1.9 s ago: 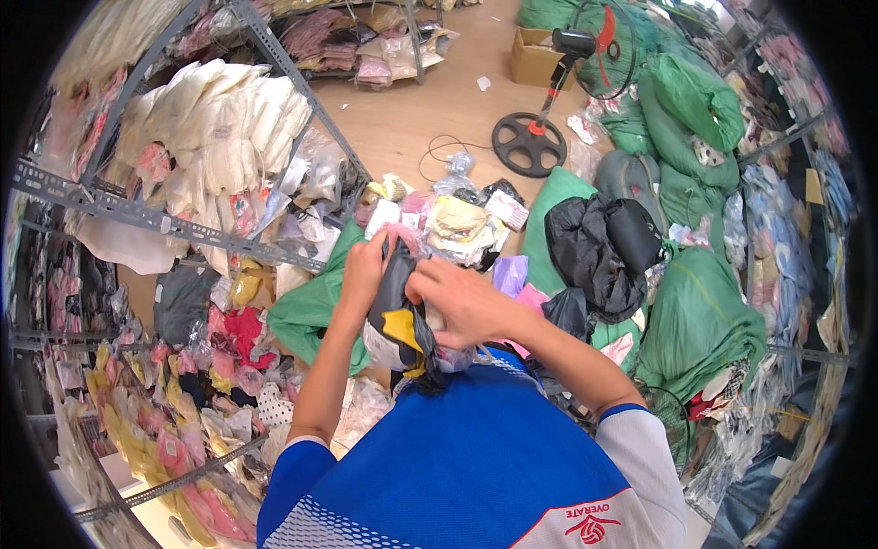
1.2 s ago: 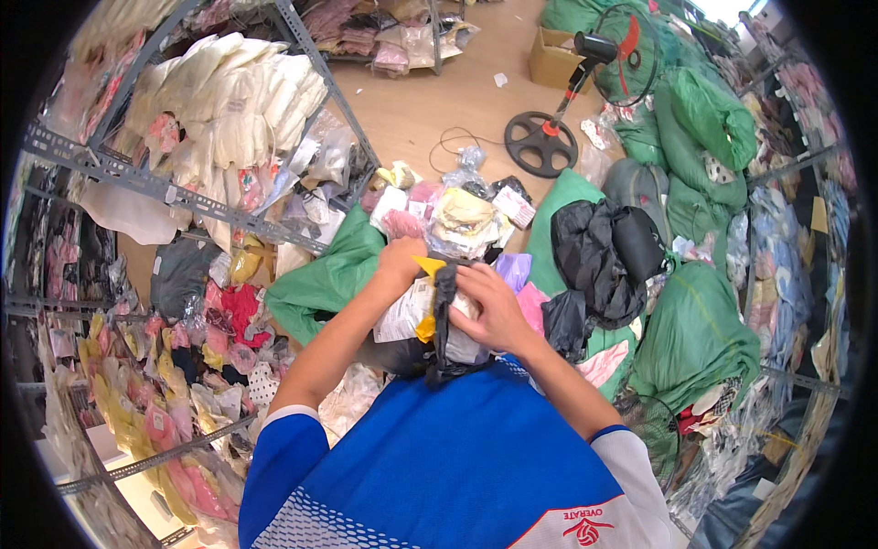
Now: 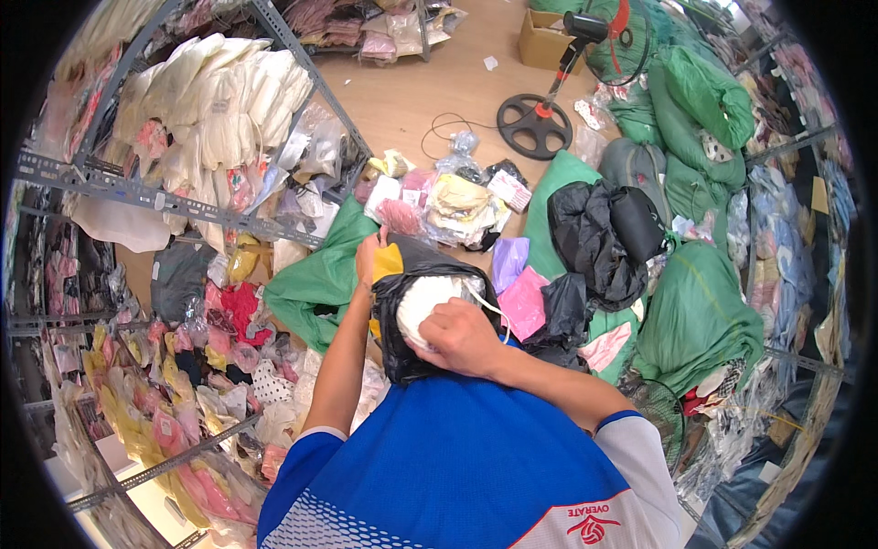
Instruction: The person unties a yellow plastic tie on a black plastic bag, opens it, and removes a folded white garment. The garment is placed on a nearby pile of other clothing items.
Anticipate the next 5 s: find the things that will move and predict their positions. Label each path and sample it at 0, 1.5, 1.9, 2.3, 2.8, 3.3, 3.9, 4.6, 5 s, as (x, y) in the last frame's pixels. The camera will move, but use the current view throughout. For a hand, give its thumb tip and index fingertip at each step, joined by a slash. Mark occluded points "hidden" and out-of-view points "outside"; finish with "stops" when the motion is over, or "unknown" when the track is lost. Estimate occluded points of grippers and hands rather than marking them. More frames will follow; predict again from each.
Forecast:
black plastic bag with yellow tape: (416, 305) (385, 335) (375, 329) (335, 323) (340, 320) (332, 362) (332, 356) (345, 331) (353, 326)
bagged white and red-checked garment: (428, 305) (430, 322) (443, 319) (387, 278) (554, 152) (494, 240) (397, 203) stops
bagged cream and navy garment: hidden hidden hidden hidden (355, 293) (340, 331) (335, 323) (332, 306) (360, 291)
left hand: (384, 227)/(381, 246) (415, 261)/(408, 277) (399, 269)/(410, 268) (374, 267)/(381, 270) (360, 271)/(361, 285) (337, 287)/(328, 319) (328, 303)/(338, 303) (342, 283)/(352, 278) (347, 285)/(354, 281)
right hand: (413, 346)/(435, 341) (409, 307)/(437, 307) (448, 338)/(478, 343) (378, 299)/(418, 264) (588, 201)/(599, 191) (481, 243)/(489, 236) (337, 288)/(340, 277) (354, 300)/(350, 289) (405, 289)/(405, 278)

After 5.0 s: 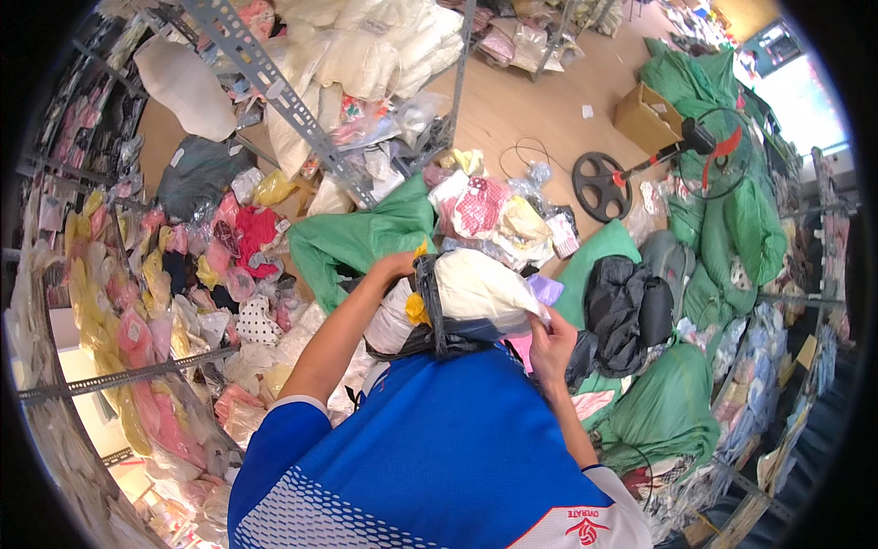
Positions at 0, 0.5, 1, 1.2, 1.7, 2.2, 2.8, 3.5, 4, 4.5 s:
black plastic bag with yellow tape: (418, 313) (426, 305) (425, 307) (440, 309) (397, 308) (414, 314) (405, 308) (382, 325) (369, 341) (402, 318)
bagged cream and navy garment: (480, 295) (480, 280) (531, 265) (579, 244) (467, 289) (475, 278) (689, 232) (571, 168) (477, 205) (477, 205)
bagged cream garment: hidden hidden hidden (459, 298) hidden hidden (420, 289) (392, 306) (372, 329) (405, 303)
left hand: (431, 272)/(436, 269) (431, 260)/(438, 259) (439, 265)/(447, 264) (437, 269)/(447, 268) (440, 275)/(450, 273) (438, 277)/(449, 272) (397, 275)/(408, 267) (361, 287)/(370, 278) (348, 313)/(357, 304) (386, 280)/(397, 273)
right hand: (530, 312)/(531, 302) (482, 272)/(491, 256) (603, 248)/(606, 244) (631, 252)/(635, 246) (486, 350)/(481, 340) (501, 323)/(500, 297) (718, 242)/(721, 237) (596, 187)/(597, 163) (483, 265)/(487, 254) (502, 307)/(503, 305)

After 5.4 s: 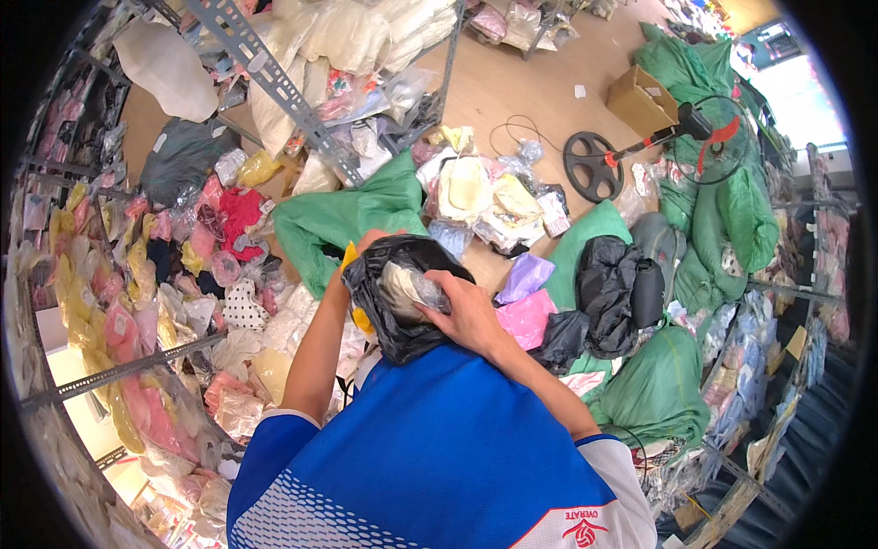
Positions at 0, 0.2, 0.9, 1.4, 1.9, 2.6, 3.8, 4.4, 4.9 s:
black plastic bag with yellow tape: (398, 305) (387, 306) (400, 270) (380, 250) stops
bagged grey garment: hidden hidden hidden (445, 230) (462, 239) (472, 227) (683, 212) (525, 211) (525, 211)
bagged cream garment: (410, 291) (421, 288) (541, 231) (396, 247) (403, 213) (404, 207) (346, 244) (354, 250) (450, 248)
left hand: (404, 235)/(408, 251) (393, 238)/(398, 250) (352, 225)/(357, 246) (381, 222)/(406, 222) (408, 221)/(414, 215) (408, 214)/(416, 210) (326, 235)/(330, 224) (333, 244)/(334, 231) (399, 226)/(403, 216)
right hand: (422, 306)/(431, 272) (441, 308)/(450, 279) (582, 261)/(584, 252) (450, 297)/(450, 279) (479, 244)/(509, 215) (496, 242)/(506, 220) (648, 236)/(667, 223) (474, 263)/(479, 250) (512, 239)/(509, 224)

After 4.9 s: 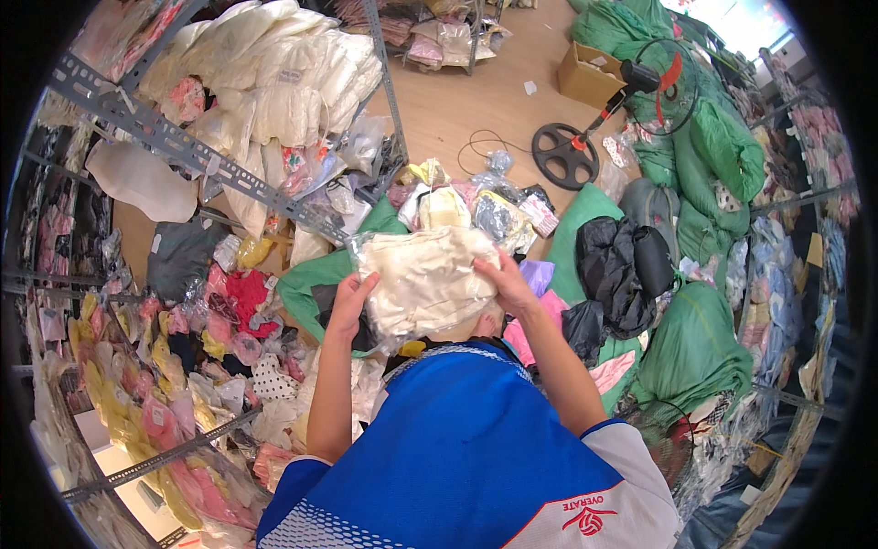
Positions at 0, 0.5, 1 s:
bagged cream garment: (425, 281) (777, 255) (512, 175)
left hand: (374, 275)/(377, 265) (310, 297)/(325, 298) (283, 316)/(302, 311)
right hand: (478, 256)/(475, 243) (680, 216)/(705, 227) (498, 254)/(500, 227)

